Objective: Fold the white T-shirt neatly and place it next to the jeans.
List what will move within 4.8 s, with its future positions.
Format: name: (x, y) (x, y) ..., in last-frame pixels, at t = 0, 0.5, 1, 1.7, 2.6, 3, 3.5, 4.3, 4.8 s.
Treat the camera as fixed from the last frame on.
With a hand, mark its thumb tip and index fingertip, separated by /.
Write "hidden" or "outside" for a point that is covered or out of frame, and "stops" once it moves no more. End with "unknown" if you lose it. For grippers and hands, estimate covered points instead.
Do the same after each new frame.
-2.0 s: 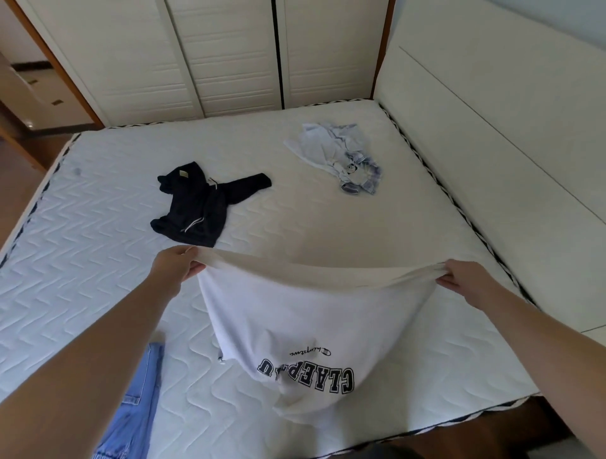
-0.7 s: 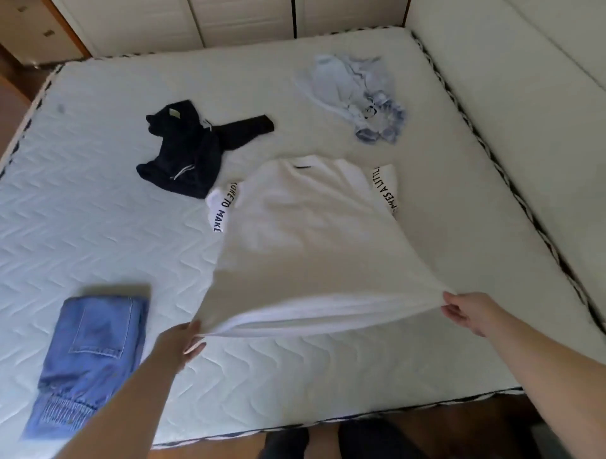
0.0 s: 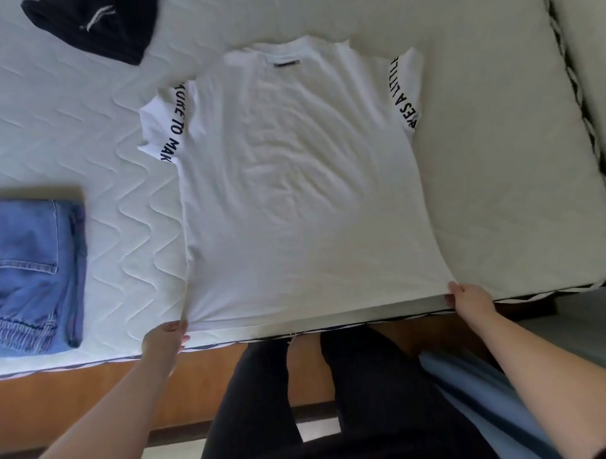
white T-shirt with black lettering: (301, 187) (302, 198) (300, 201) (300, 201) (329, 167) (323, 173) (320, 186) (310, 199) (310, 199)
left hand: (187, 320)/(184, 326) (192, 336)/(187, 340) (220, 284)/(213, 271) (355, 173)/(360, 152) (439, 95)/(437, 91) (458, 117)/(442, 111) (463, 122)/(463, 119) (347, 125)/(360, 116) (232, 135)/(224, 112)
right hand: (452, 283)/(445, 303) (443, 303)/(449, 306) (421, 257)/(431, 248) (429, 171)/(431, 162) (437, 121)/(450, 125) (430, 143)/(445, 151) (430, 155)/(426, 164) (392, 139)/(391, 132) (287, 135)/(286, 118)

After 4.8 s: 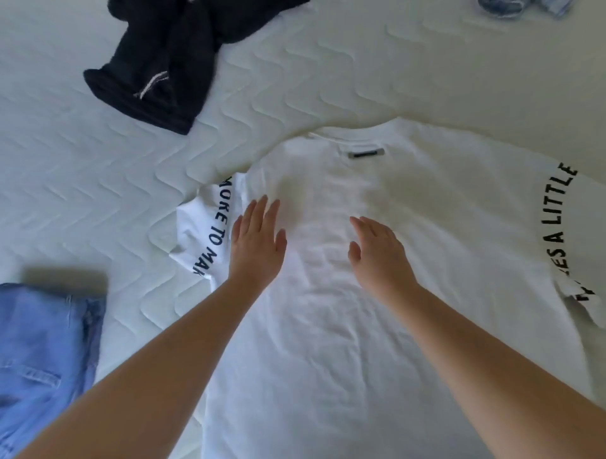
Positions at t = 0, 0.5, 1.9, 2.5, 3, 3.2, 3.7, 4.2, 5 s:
left hand: (280, 231)/(273, 201) (185, 223)/(168, 212) (206, 219)/(205, 203) (154, 216)/(156, 227) (172, 206)/(169, 214) (154, 201)/(163, 226) (141, 220)/(157, 236) (139, 254)/(137, 236) (171, 276)/(140, 259)
right hand: (355, 240)/(355, 212) (227, 230)/(217, 208) (229, 235)/(221, 226) (245, 219)/(252, 193) (201, 299)/(190, 273) (199, 279)/(199, 281) (185, 261)/(195, 278) (191, 294)/(184, 281) (236, 277)/(232, 246)

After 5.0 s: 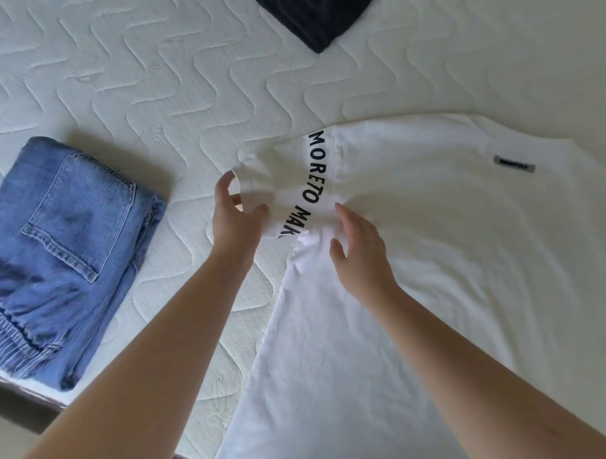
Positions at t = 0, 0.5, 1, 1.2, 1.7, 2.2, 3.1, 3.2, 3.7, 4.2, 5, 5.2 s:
white T-shirt with black lettering: (459, 331) (458, 333) (458, 333) (458, 333) (472, 316) (464, 318) (467, 305) (467, 309) (465, 318) (498, 314) (477, 310) (473, 310)
left hand: (262, 209)/(231, 175) (351, 172)/(349, 133) (392, 164)/(391, 130) (393, 166)/(396, 135) (388, 163)/(389, 129) (393, 160)/(389, 126) (573, 155)/(570, 147) (573, 155)/(575, 141) outside outside (586, 192)/(566, 190) (582, 183)/(559, 174)
right hand: (336, 238)/(341, 203) (386, 199)/(399, 167) (422, 155)/(437, 125) (423, 151)/(429, 125) (434, 121)/(445, 112) (523, 180)/(549, 155) outside outside outside outside/(600, 225) outside (560, 294)/(570, 263)

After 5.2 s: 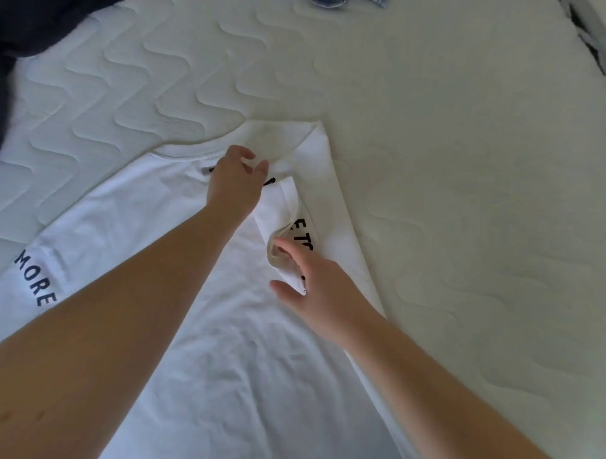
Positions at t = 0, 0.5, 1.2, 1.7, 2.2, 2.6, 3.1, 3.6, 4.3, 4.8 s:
white T-shirt with black lettering: (251, 326) (244, 338) (239, 338) (235, 356) (237, 356) (243, 375) (250, 393) (248, 393) (240, 373) (239, 361)
left hand: (265, 158)/(255, 157) (272, 245)/(262, 206) (384, 366)/(366, 355) (376, 404)/(374, 405) outside outside outside outside (321, 354)/(320, 355) (322, 285)/(306, 277)
right hand: (273, 279)/(274, 242) (377, 429)/(384, 392) outside/(426, 426) outside outside outside outside outside outside/(369, 442) (352, 443)/(370, 439)

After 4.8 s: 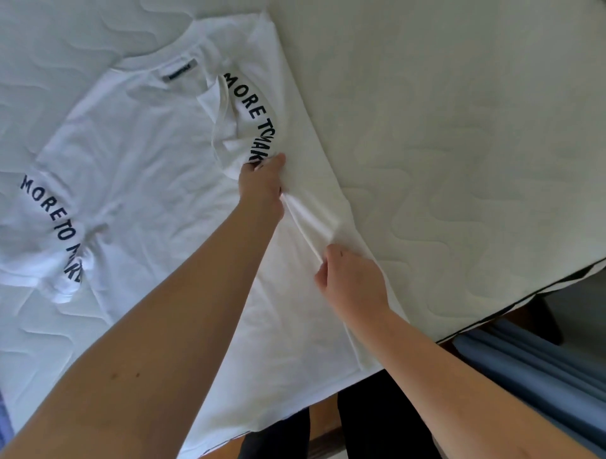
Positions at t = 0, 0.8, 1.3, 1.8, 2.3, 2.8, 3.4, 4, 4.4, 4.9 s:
white T-shirt with black lettering: (227, 227) (225, 219) (223, 219) (226, 220) (229, 228) (232, 235) (214, 226) (214, 226) (216, 228) (211, 224)
left hand: (287, 158)/(272, 155) (295, 199)/(291, 199) (309, 215)/(297, 209) (318, 232)/(313, 230) (345, 287)/(341, 282) (368, 348)/(363, 346) (297, 288)/(298, 306) (235, 151)/(201, 139) (211, 128)/(212, 129) (197, 135)/(193, 126)
right hand: (329, 276)/(340, 267) (328, 304)/(348, 304) (354, 198)/(365, 206) (342, 226)/(360, 217) (365, 266)/(385, 277) (398, 330)/(412, 333) (371, 288)/(379, 273) (291, 180)/(293, 148) (285, 108)/(305, 80) (262, 68)/(277, 73)

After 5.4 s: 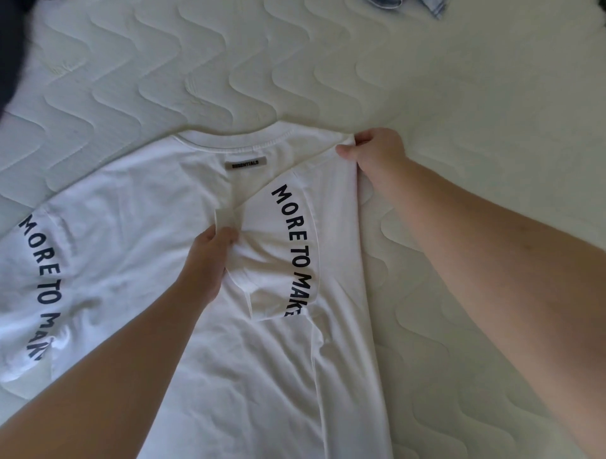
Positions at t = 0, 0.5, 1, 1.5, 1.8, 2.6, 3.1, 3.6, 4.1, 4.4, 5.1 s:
white T-shirt with black lettering: (223, 341) (218, 342) (223, 345) (224, 341) (225, 347) (223, 340) (222, 338) (229, 328) (229, 328) (229, 328) (227, 343)
left hand: (234, 237)/(246, 232) (255, 228)/(243, 218) (240, 276)/(234, 273) (237, 258)/(227, 248) (245, 259)/(253, 229) (266, 317)/(275, 294) (305, 267)/(291, 235) (309, 276)/(294, 239) (310, 274)/(295, 237) (310, 273)/(296, 236) (314, 316)/(315, 324)
right hand: (336, 151)/(346, 146) (342, 226)/(360, 224) (316, 267)/(309, 260) (290, 337)/(312, 297) (324, 300)/(306, 288) (316, 259)/(340, 264) (296, 201)/(302, 167) (304, 175)/(299, 142) (317, 228)/(314, 193) (364, 282)/(388, 247) (353, 299)/(369, 315)

